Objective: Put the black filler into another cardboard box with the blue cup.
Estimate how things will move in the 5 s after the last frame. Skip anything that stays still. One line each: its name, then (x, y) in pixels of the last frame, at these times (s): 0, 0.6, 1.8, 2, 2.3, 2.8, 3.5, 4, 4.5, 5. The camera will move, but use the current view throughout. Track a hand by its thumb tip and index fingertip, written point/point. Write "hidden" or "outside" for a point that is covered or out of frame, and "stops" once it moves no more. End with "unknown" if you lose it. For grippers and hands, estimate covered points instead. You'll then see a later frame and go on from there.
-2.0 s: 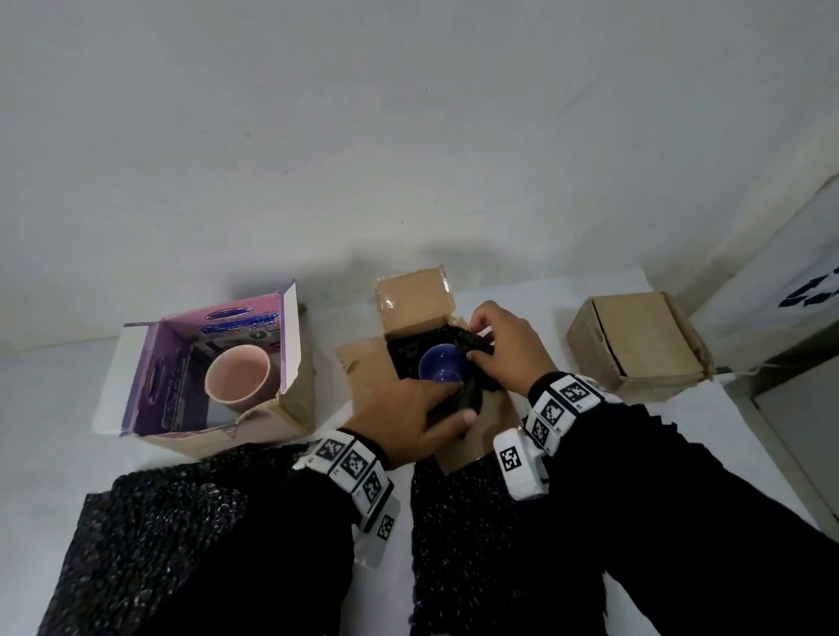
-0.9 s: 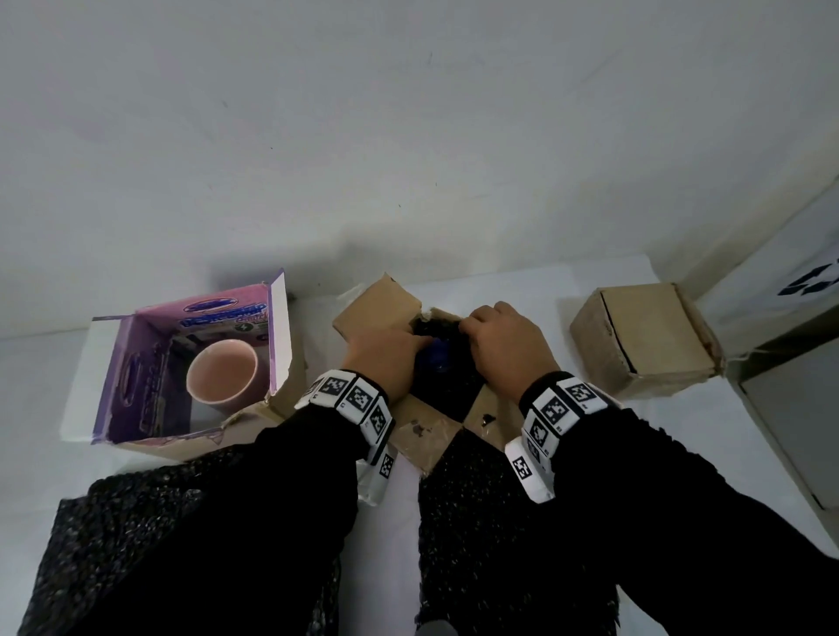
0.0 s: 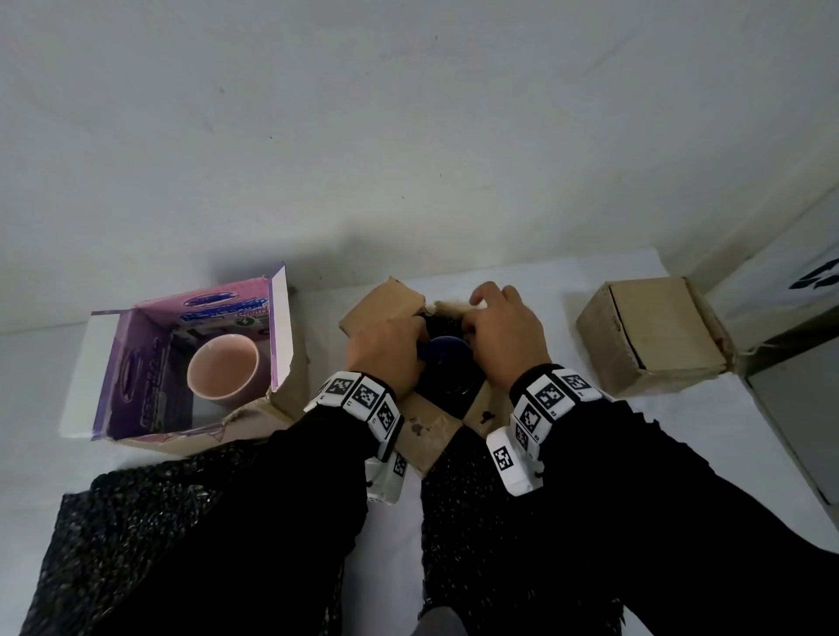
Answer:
open brown cardboard box: (443, 371) (446, 370) (445, 366) (434, 351) (430, 340) (435, 340) (432, 335) (437, 330) stops
blue cup: (446, 354) (453, 359) (455, 364) (442, 352) (438, 346) (442, 347) (432, 346) (443, 334) stops
black bubble wrap piece: (443, 328) (449, 329) (437, 329) (423, 327) (426, 314) (434, 314) (414, 314) (434, 305) stops
left hand: (423, 350)/(422, 338) (430, 343)/(451, 321) (479, 396)/(441, 382) (451, 395)/(440, 374) (410, 388)/(418, 378) (418, 385)/(408, 373) (432, 387)/(405, 371) (436, 405)/(434, 383) (487, 563)/(444, 484) (456, 479)/(451, 459)
right hand: (473, 329)/(469, 330) (482, 367)/(486, 365) (474, 416)/(488, 382) (457, 397)/(476, 367) (474, 387)/(484, 371) (461, 387)/(474, 372) (448, 341)/(428, 317) (505, 414)/(503, 405) (520, 491)/(524, 477) (550, 462)/(525, 454)

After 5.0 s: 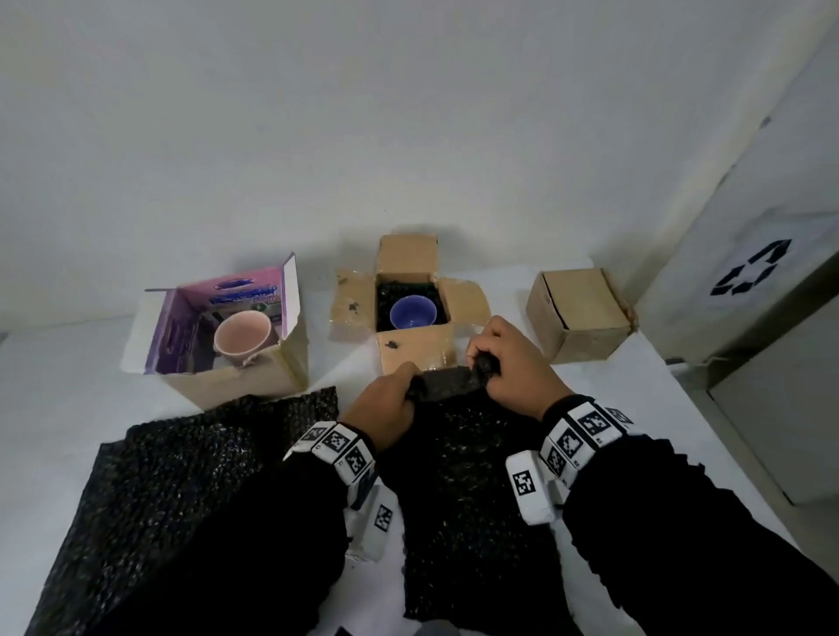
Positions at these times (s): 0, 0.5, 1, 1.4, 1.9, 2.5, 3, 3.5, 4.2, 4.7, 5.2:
black bubble wrap piece: (450, 384) (424, 351) (431, 326) (425, 316) (418, 317) (418, 332) (414, 332) (409, 332) (417, 338) hidden hidden
left hand: (420, 399)/(417, 386) (385, 352)/(384, 343) (401, 322)/(411, 306) (411, 324)/(405, 284) (391, 323)/(401, 313) (408, 320)/(407, 319) (407, 316)/(393, 331) (393, 322)/(383, 327) (392, 322)/(382, 330) (399, 354)/(401, 339) (397, 350)/(388, 349)
right hand: (488, 379)/(468, 369) (457, 346)/(445, 341) (445, 255)/(424, 294) (441, 317)/(431, 314) (431, 295)/(426, 301) (425, 322)/(422, 313) (420, 322)/(425, 329) (430, 320)/(433, 323) (436, 320)/(431, 320) (436, 353)/(436, 336) (443, 349)/(438, 335)

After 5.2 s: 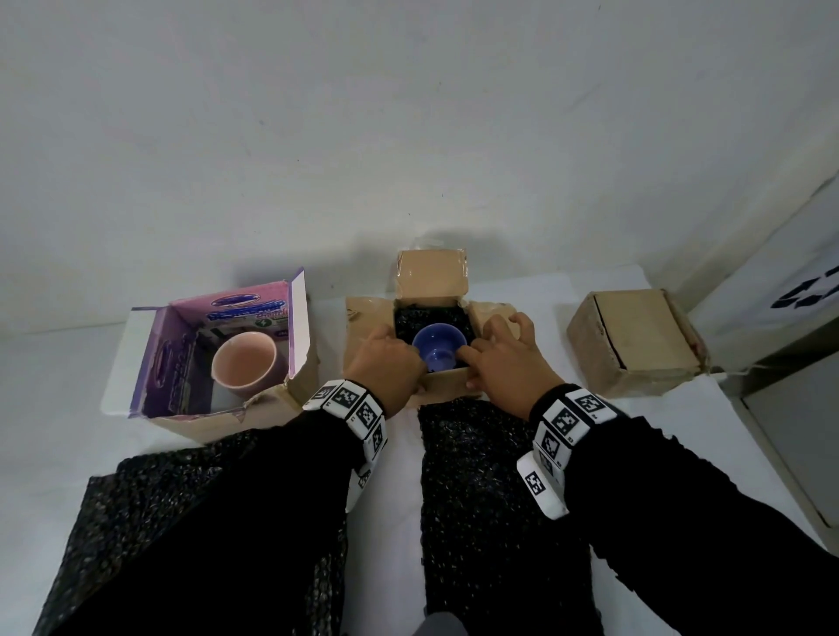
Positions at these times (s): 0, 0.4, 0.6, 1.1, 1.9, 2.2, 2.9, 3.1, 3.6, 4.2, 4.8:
open brown cardboard box: (434, 342) (434, 342) (434, 344) (435, 346) (438, 346) (440, 371) stops
long black bubble wrap sheet: (502, 525) (502, 525) (502, 525) (502, 525) (502, 525) (501, 536) (514, 564) (485, 523) (435, 326) (422, 303) (422, 305)
left hand: (422, 383)/(410, 380) (417, 379)/(415, 381) (419, 375)/(416, 390) (424, 366)/(414, 337) (442, 363)/(426, 357) (441, 434)/(442, 390) (479, 466)/(479, 397) (455, 425)/(451, 398) (344, 236)/(340, 211) (405, 356)/(386, 352) (418, 407)/(409, 392)
right hand: (474, 384)/(469, 366) (475, 380)/(475, 375) (477, 379)/(473, 369) (458, 353)/(461, 327) (497, 350)/(498, 331) (516, 467)/(525, 411) (533, 494)/(534, 466) (504, 433)/(509, 411) (512, 218)/(503, 201) (487, 346)/(477, 338) (473, 388)/(470, 370)

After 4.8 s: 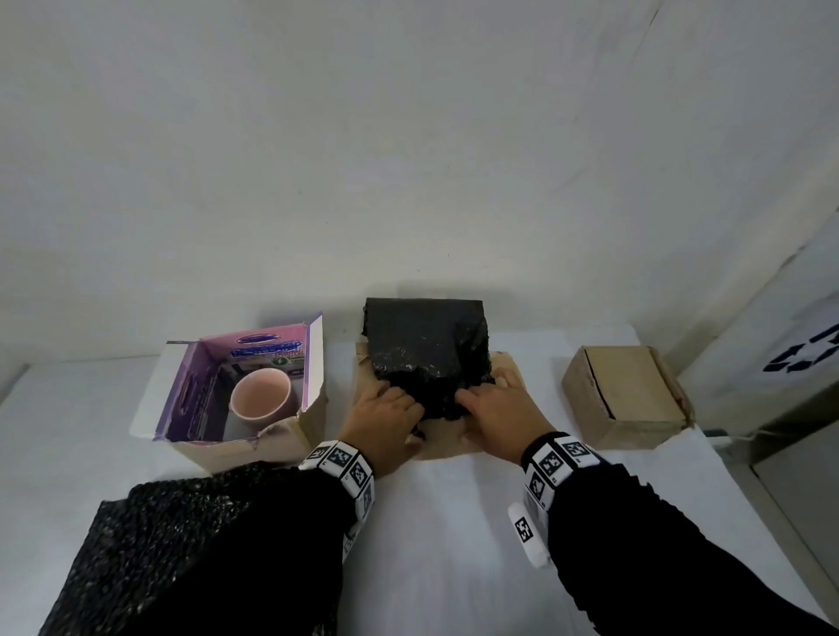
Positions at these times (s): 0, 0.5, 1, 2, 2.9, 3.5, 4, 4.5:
long black bubble wrap sheet: (426, 351) (445, 352) (448, 354) (445, 372) (437, 381) (441, 391) (427, 398) (436, 406)
left hand: (418, 446)/(410, 431) (398, 424)/(406, 423) (396, 439)/(398, 434) (413, 398)/(418, 348) (421, 405)/(427, 366) (430, 413)/(420, 401) (414, 381)/(406, 366) (401, 400)/(400, 390)
right hand: (470, 430)/(468, 412) (469, 422)/(463, 407) (461, 441)/(463, 432) (502, 381)/(484, 353) (463, 390)/(455, 375) (458, 390)/(456, 387) (430, 376)/(410, 364) (442, 378)/(438, 372)

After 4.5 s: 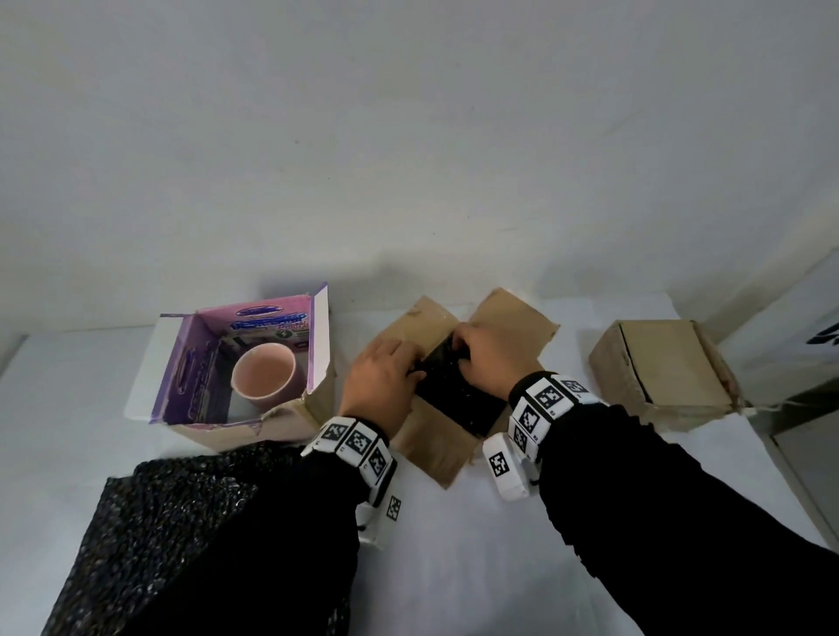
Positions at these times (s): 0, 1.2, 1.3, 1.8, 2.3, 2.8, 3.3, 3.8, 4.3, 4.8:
open brown cardboard box: (456, 389) (456, 388) (448, 388) (448, 386) (442, 394) (451, 416) (448, 419) (450, 418) (451, 417) (454, 405)
long black bubble wrap sheet: (454, 388) (448, 386) (439, 384) (447, 382) (442, 390) (455, 410) (447, 412) (446, 412) (452, 415) (453, 405)
left hand: (416, 379)/(414, 369) (444, 442)/(411, 409) (436, 445)/(412, 407) (444, 440)/(414, 409) (432, 424)/(421, 420) (455, 433)/(453, 376) (451, 431)/(440, 391) (451, 432)/(440, 387) (440, 412)/(441, 378) (441, 474)/(421, 461)
right hand: (460, 355)/(455, 348) (454, 377)/(465, 376) (449, 405)/(465, 404) (471, 411)/(489, 416) (473, 404)/(483, 408) (473, 408)/(466, 382) (460, 413)/(457, 379) (458, 413)/(459, 392) (455, 433)/(477, 435) (459, 469)/(487, 454)

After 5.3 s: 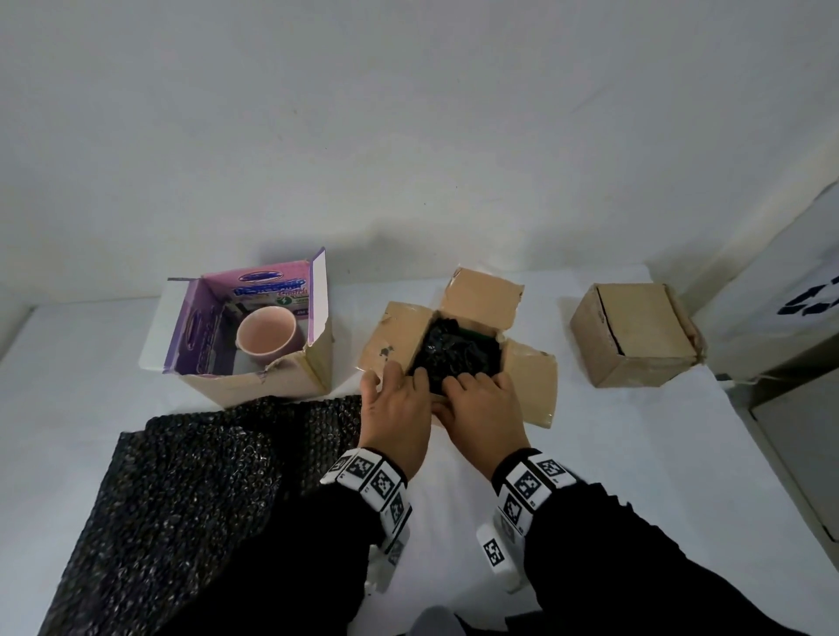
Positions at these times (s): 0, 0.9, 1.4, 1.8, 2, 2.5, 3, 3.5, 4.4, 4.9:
open brown cardboard box: (459, 357) (456, 366) (458, 365) (458, 364) (458, 364) (458, 364) (458, 364) (457, 362) (454, 359) (465, 374)
long black bubble wrap sheet: (458, 353) (439, 362) (442, 360) (441, 361) (439, 363) (440, 363) (450, 360) (456, 358) (455, 357) (467, 365)
left hand: (404, 412)/(414, 388) (423, 431)/(413, 392) (424, 425)/(413, 394) (424, 424)/(415, 390) (425, 422)/(413, 393) (427, 424)/(419, 376) (432, 426)/(420, 379) (430, 421)/(420, 391) (451, 414)/(438, 396) (435, 375)/(413, 333)
right hand: (433, 400)/(453, 400) (450, 364)/(428, 344) (455, 366)/(431, 367) (456, 371)/(422, 351) (442, 369)/(420, 365) (443, 369)/(423, 361) (474, 358)/(471, 350) (464, 420)/(472, 405) (479, 412)/(476, 406) (528, 371)/(551, 358)

